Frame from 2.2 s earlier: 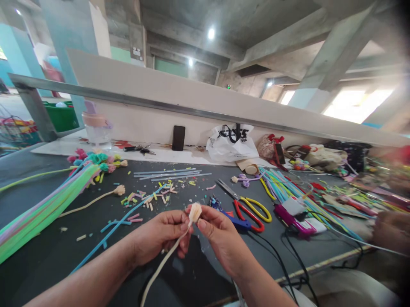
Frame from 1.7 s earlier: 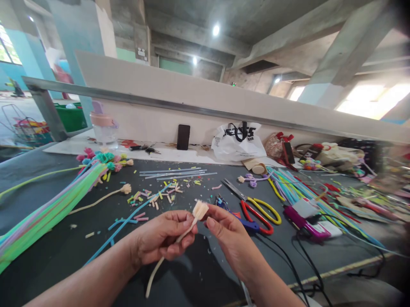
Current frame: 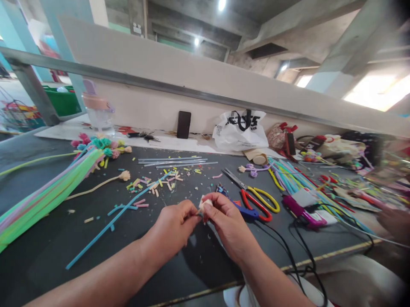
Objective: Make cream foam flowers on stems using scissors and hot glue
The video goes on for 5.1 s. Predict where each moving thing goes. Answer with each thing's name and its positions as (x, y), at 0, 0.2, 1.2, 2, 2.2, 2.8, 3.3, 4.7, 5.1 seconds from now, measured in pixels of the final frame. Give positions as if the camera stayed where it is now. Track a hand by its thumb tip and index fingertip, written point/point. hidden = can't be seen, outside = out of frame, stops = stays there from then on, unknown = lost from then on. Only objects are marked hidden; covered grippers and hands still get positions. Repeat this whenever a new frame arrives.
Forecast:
cream foam flower on stem: (204, 207) (203, 207) (204, 212) (200, 206) (195, 200) (186, 190) (186, 188) (185, 185) (180, 184)
blue hot glue gun: (238, 207) (238, 207) (238, 207) (238, 207) (238, 207) (229, 206) (231, 211) (232, 210) (232, 214)
left hand: (199, 217)/(196, 223) (203, 213)/(199, 216) (200, 216)/(201, 220) (200, 212)/(199, 212) (195, 205)/(192, 210) (186, 196)/(186, 197) (188, 192)/(184, 199) (185, 191)/(186, 193) (181, 190)/(182, 191)
right hand: (205, 203)/(204, 201) (204, 204)/(203, 202) (203, 219)/(203, 206) (212, 216)/(211, 188) (235, 208)/(228, 189) (245, 215)/(232, 196) (220, 219)/(225, 205) (224, 215)/(232, 213) (241, 226)/(235, 213)

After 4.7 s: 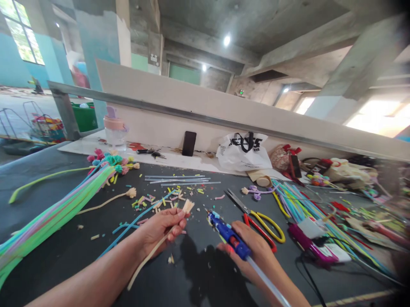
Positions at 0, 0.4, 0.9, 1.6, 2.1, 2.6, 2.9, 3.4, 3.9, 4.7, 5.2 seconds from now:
cream foam flower on stem: (186, 208) (182, 207) (140, 174) (167, 197) (201, 231) (203, 245) stops
blue hot glue gun: (231, 238) (232, 242) (223, 228) stops
small cream foam piece: hidden hidden hidden (180, 233) (218, 236) (208, 249) hidden hidden hidden hidden hidden
left hand: (186, 214)/(187, 216) (182, 212)/(183, 214) (140, 174)/(150, 172) (167, 202)/(169, 204) (201, 235)/(197, 239) (201, 249)/(197, 254) (203, 254)/(197, 258) (202, 254)/(198, 257) (200, 256)/(199, 258) (202, 254)/(198, 260) (202, 250)/(196, 256)
right hand: (223, 242)/(231, 241) (242, 256)/(235, 241) (185, 221)/(185, 217) (179, 211)/(179, 210) (223, 238)/(223, 242) (218, 247)/(211, 256) (217, 251)/(207, 257) (216, 254)/(203, 260) (213, 249)/(204, 252) (207, 261)/(201, 248) (204, 249)/(202, 244)

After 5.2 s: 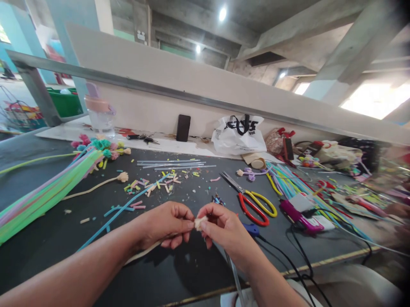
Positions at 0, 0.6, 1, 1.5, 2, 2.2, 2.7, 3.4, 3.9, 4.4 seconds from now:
left hand: (199, 225)/(193, 231) (194, 225)/(198, 228) (192, 225)/(197, 230) (191, 223)/(196, 227) (194, 228)/(200, 221) (195, 220)/(197, 211) (200, 227)/(200, 232) (199, 227)/(195, 233) (199, 230)/(194, 233) (202, 238)/(197, 240)
right hand: (201, 224)/(199, 220) (200, 217)/(201, 218) (199, 219)/(200, 218) (197, 220)/(202, 216) (198, 223)/(202, 221) (204, 221)/(207, 217) (204, 233)/(204, 230) (204, 230)/(201, 231) (205, 232)/(201, 231) (207, 228)/(210, 226)

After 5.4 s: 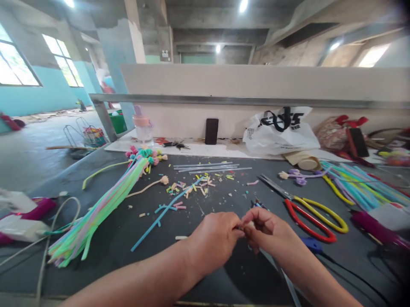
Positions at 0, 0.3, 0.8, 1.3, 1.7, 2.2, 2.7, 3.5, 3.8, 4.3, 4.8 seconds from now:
cream foam flower on stem: (244, 227) (245, 227) (245, 225) (251, 222) (255, 229) (255, 233) (254, 231) (252, 230) (249, 233) (249, 229) (246, 232)
left hand: (244, 235)/(247, 239) (242, 234)/(240, 240) (245, 238)/(245, 240) (250, 230)/(244, 230) (256, 234)/(246, 233) (255, 238)/(245, 242) (251, 237)/(243, 238) (250, 233)/(244, 240) (246, 233)/(242, 244) (245, 235)/(251, 244) (240, 243)/(242, 254)
right hand: (241, 227)/(246, 226) (240, 223)/(247, 226) (244, 226)/(249, 226) (260, 240)/(254, 214) (258, 241)/(252, 224) (251, 235)/(254, 234) (251, 234)/(253, 231) (255, 239)/(254, 230) (250, 239)/(252, 232) (249, 233)/(250, 226) (251, 238)/(250, 231)

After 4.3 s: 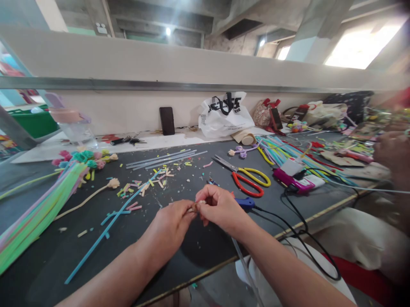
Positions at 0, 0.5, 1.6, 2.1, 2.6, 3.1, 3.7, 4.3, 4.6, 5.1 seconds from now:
cream foam flower on stem: (198, 206) (196, 209) (199, 209) (199, 209) (199, 209) (197, 217) (199, 207) (196, 208) (198, 210) (190, 202)
left hand: (194, 212)/(200, 218) (191, 221)/(196, 229) (201, 214)/(197, 225) (200, 214)/(195, 233) (200, 210)/(201, 225) (199, 221)/(196, 230) (201, 218)/(202, 219) (198, 213)/(198, 229) (203, 217)/(202, 227) (192, 206)/(191, 223)
right hand: (198, 209)/(198, 203) (199, 213)/(198, 207) (197, 214)/(195, 207) (197, 213)/(196, 211) (196, 213)/(197, 210) (196, 220)/(197, 219) (200, 209)/(200, 204) (196, 218)/(192, 204) (196, 214)/(195, 209) (213, 192)/(208, 181)

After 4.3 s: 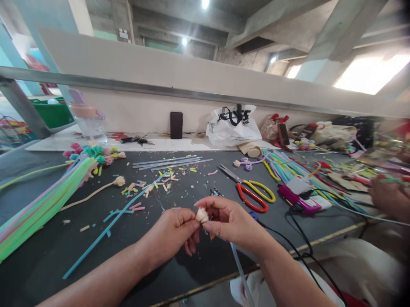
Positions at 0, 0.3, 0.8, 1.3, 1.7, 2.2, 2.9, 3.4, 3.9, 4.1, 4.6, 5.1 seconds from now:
cream foam flower on stem: (201, 217) (203, 219) (195, 210) (180, 187) (177, 186) (185, 194) (187, 196) (189, 201) (192, 205) (190, 207) (190, 208) (185, 190)
scissors with red and yellow handles: (247, 188) (247, 188) (247, 188) (247, 188) (242, 185) (248, 188) (221, 204) (219, 207) (230, 199) (227, 207) (225, 211) (244, 187)
left hand: (202, 222)/(201, 238) (207, 227)/(205, 237) (198, 214)/(195, 232) (186, 191)/(185, 202) (182, 189)/(180, 201) (188, 195)/(186, 210) (184, 202)/(190, 211) (177, 209)/(194, 206) (175, 210)/(189, 209) (176, 212)/(190, 211) (178, 212)/(190, 215) (185, 193)/(189, 205)
right hand: (201, 227)/(197, 212) (201, 223)/(200, 218) (219, 203)/(214, 191) (252, 206)/(246, 205) (253, 193)/(247, 184) (256, 190)/(257, 176) (227, 219)/(215, 201) (223, 222)/(215, 205) (231, 215)/(223, 197) (231, 226)/(221, 203) (228, 230)/(217, 208) (249, 185)/(250, 173)

